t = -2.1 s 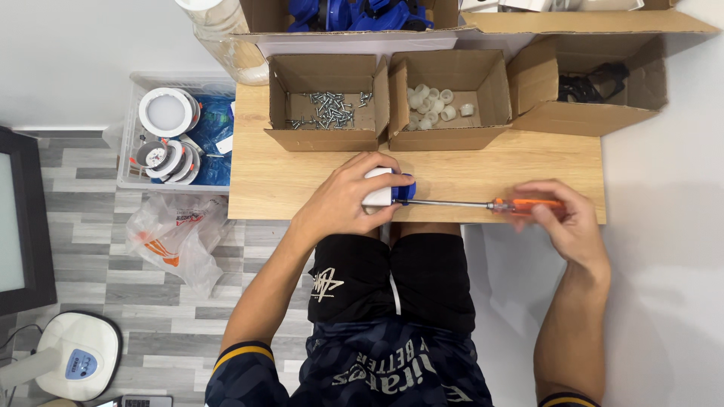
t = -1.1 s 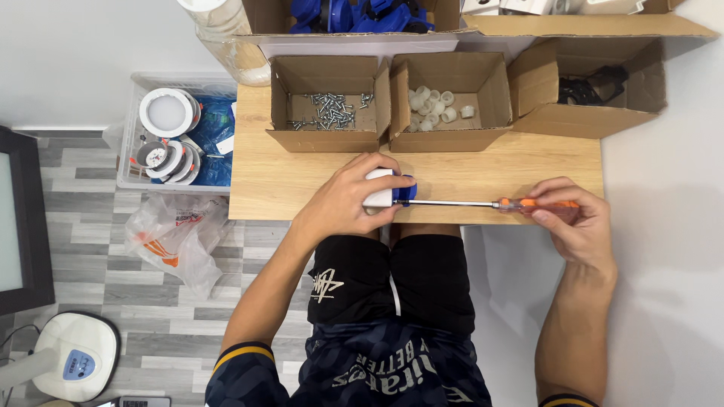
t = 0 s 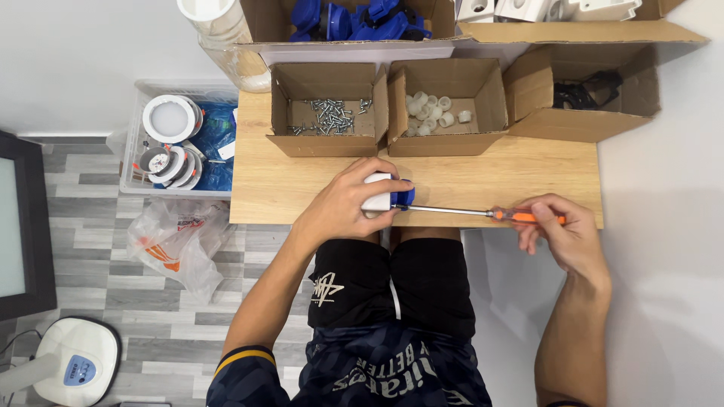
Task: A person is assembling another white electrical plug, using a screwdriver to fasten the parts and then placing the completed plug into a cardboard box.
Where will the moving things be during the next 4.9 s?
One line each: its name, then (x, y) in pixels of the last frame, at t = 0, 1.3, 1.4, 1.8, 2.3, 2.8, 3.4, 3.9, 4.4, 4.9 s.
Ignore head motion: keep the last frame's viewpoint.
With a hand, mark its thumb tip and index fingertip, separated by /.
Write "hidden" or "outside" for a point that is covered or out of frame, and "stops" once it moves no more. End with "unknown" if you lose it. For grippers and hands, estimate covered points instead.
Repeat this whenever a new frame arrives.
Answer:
orange-handled screwdriver: (498, 214) (514, 219) (515, 219) (525, 190) (437, 132) (510, 184) (504, 206) (502, 209) (495, 214) (493, 212)
left hand: (396, 208)/(410, 187) (399, 206)/(409, 187) (399, 207)/(409, 187) (407, 213)/(400, 175) (400, 208)/(387, 181) (385, 183)/(389, 169) (404, 214)/(402, 179) (404, 214)/(405, 181) (402, 215)/(406, 186) (399, 216)/(405, 188)
right hand: (536, 205)/(517, 211) (547, 236)/(557, 227) (548, 236)/(559, 227) (556, 208)/(569, 200) (458, 154)/(472, 148) (570, 190)/(571, 181) (556, 204)/(555, 201) (551, 204)/(548, 206) (538, 199)/(524, 225) (521, 223)/(528, 212)

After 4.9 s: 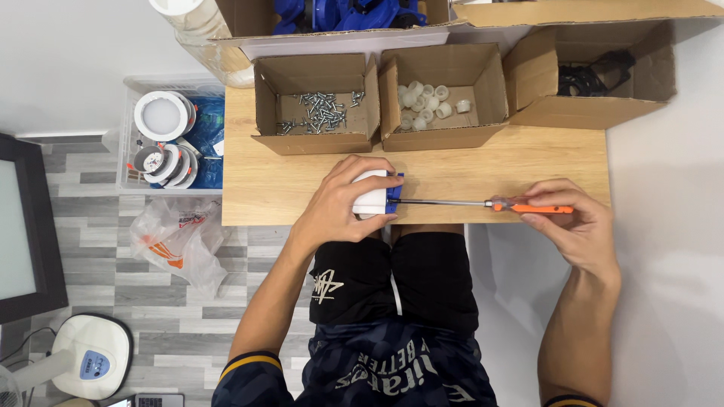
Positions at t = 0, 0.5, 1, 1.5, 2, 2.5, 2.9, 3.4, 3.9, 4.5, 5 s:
orange-handled screwdriver: (496, 205) (494, 206) (495, 206) (497, 199) (501, 197) (503, 199) (504, 198) (505, 194) (521, 190) (536, 156) (606, 217)
left hand: (395, 214)/(401, 185) (396, 213)/(401, 184) (395, 212)/(400, 184) (396, 211)/(401, 185) (398, 215)/(402, 185) (396, 218)/(398, 181) (396, 219)/(399, 180) (395, 219)/(398, 180) (398, 218)/(400, 179) (399, 214)/(397, 177) (395, 205)/(389, 173)
right hand: (525, 216)/(533, 205) (529, 206)/(527, 197) (549, 198)/(521, 199) (524, 211)/(539, 190) (530, 212)/(541, 203) (530, 208)/(537, 192) (546, 187)/(527, 195) (547, 194)/(540, 174) (558, 208)/(564, 199) (589, 181)/(595, 171) (705, 236)/(715, 232)

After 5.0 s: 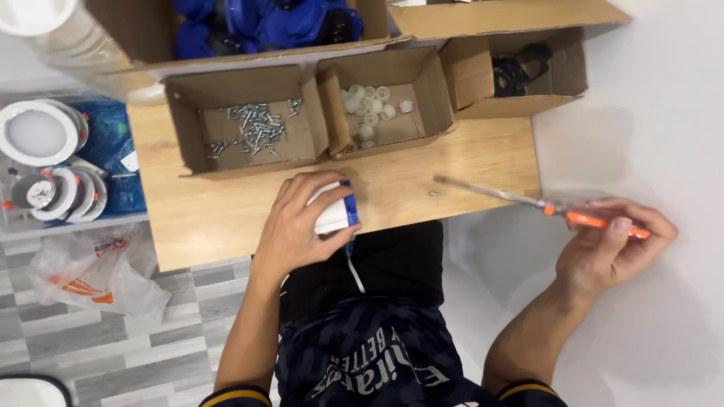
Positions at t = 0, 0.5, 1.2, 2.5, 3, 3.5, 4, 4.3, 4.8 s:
orange-handled screwdriver: (547, 207) (540, 218) (510, 175) (457, 175) (452, 167) stops
white plastic plug housing: (329, 209) (340, 194) (323, 198) (330, 207) (335, 201) (333, 197) (351, 200) stops
blue socket with black core: (351, 205) (353, 201) (346, 201) (356, 204) (363, 203) (386, 198) (397, 200) stops
black rubber gasket: hidden hidden hidden hidden hidden (387, 198) (398, 198) (405, 196) (408, 177)
small silver screw: (433, 193) (433, 193) (332, 139) hidden hidden hidden hidden hidden hidden
left hand: (360, 222)/(349, 191) (362, 218)/(353, 189) (357, 217)/(345, 188) (367, 237)/(344, 181) (369, 238)/(349, 177) (364, 226)/(344, 176) (393, 232)/(390, 209) (398, 222)/(394, 213) (386, 197)/(390, 192)
right hand: (625, 218)/(630, 212) (613, 225)/(622, 218) (523, 161)/(599, 186) (477, 188)/(489, 181) (364, 239)/(367, 177) (378, 226)/(388, 174) (396, 233)/(405, 177) stops

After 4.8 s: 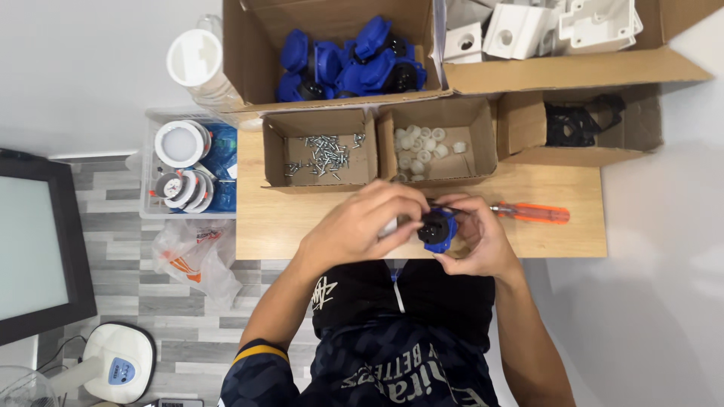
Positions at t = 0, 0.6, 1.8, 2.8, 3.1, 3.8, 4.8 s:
orange-handled screwdriver: (500, 209) (500, 209) (500, 209) (502, 279) (442, 295) (433, 296) (407, 319)
blue socket with black core: (437, 230) (430, 226) (447, 255) (367, 227) (372, 227) (358, 233) (328, 260)
black rubber gasket: (439, 209) (379, 36) hidden hidden hidden hidden hidden
left hand: (416, 224)/(420, 220) (346, 63)/(338, 66) (444, 273)/(443, 222) (361, 231)/(366, 211) (358, 223)/(373, 214) (353, 231)/(361, 223) (318, 251)/(331, 242)
right hand: (435, 260)/(452, 207) (430, 254)/(442, 211) (439, 292)/(465, 232) (509, 297)/(501, 269) (449, 310)/(438, 283) (442, 315)/(436, 292) (411, 330)/(405, 310)

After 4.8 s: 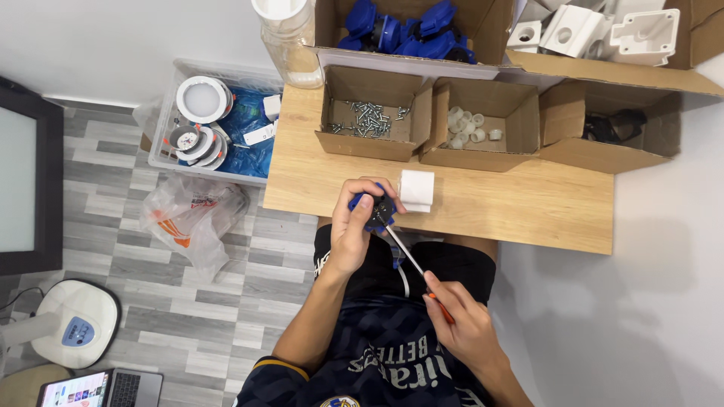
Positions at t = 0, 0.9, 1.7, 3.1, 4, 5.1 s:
orange-handled screwdriver: (428, 285) (430, 305) (428, 293) (431, 260) (494, 250) (508, 218)
blue socket with black core: (374, 209) (371, 225) (366, 210) (377, 206) (359, 172) (410, 39)
left hand: (368, 199)/(378, 194) (368, 217)/(377, 214) (359, 199)/(370, 196) (373, 185)/(384, 184) (355, 166)/(357, 145) (419, 19)/outside
right hand: (429, 297)/(428, 275) (437, 315)/(423, 288) (426, 308)/(426, 278) (433, 277)/(431, 259) (497, 270)/(491, 243) (502, 232)/(507, 219)

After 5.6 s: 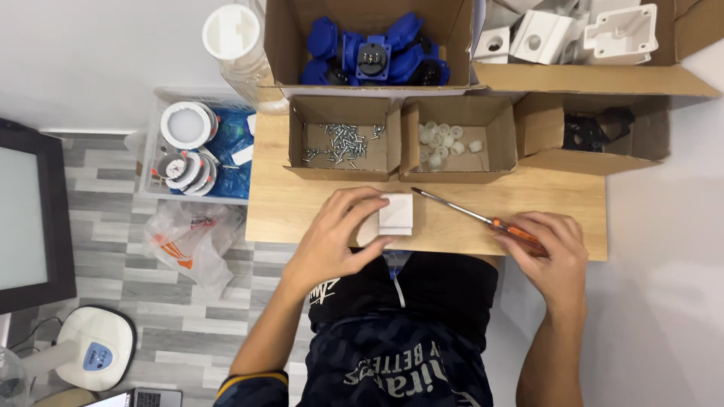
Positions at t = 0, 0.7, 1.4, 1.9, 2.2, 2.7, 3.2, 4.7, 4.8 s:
white plastic plug housing: (396, 214) (413, 233) (410, 237) (419, 237) (413, 237) (419, 243) (420, 241) (406, 238) (409, 240)
left hand: (388, 239)/(389, 201) (405, 251)/(407, 223) (411, 266)/(403, 223) (409, 260)/(403, 205) (414, 263)/(406, 205) (412, 268)/(417, 227) (408, 256)/(408, 210) (403, 264)/(398, 228) (399, 258)/(403, 239)
right hand: (497, 236)/(511, 221) (418, 252)/(427, 205) (427, 258)/(430, 198) (418, 265)/(438, 208) (411, 261)/(429, 218) (435, 253)/(436, 207) (423, 265)/(431, 230) (412, 269)/(423, 202) (418, 259)/(417, 215)

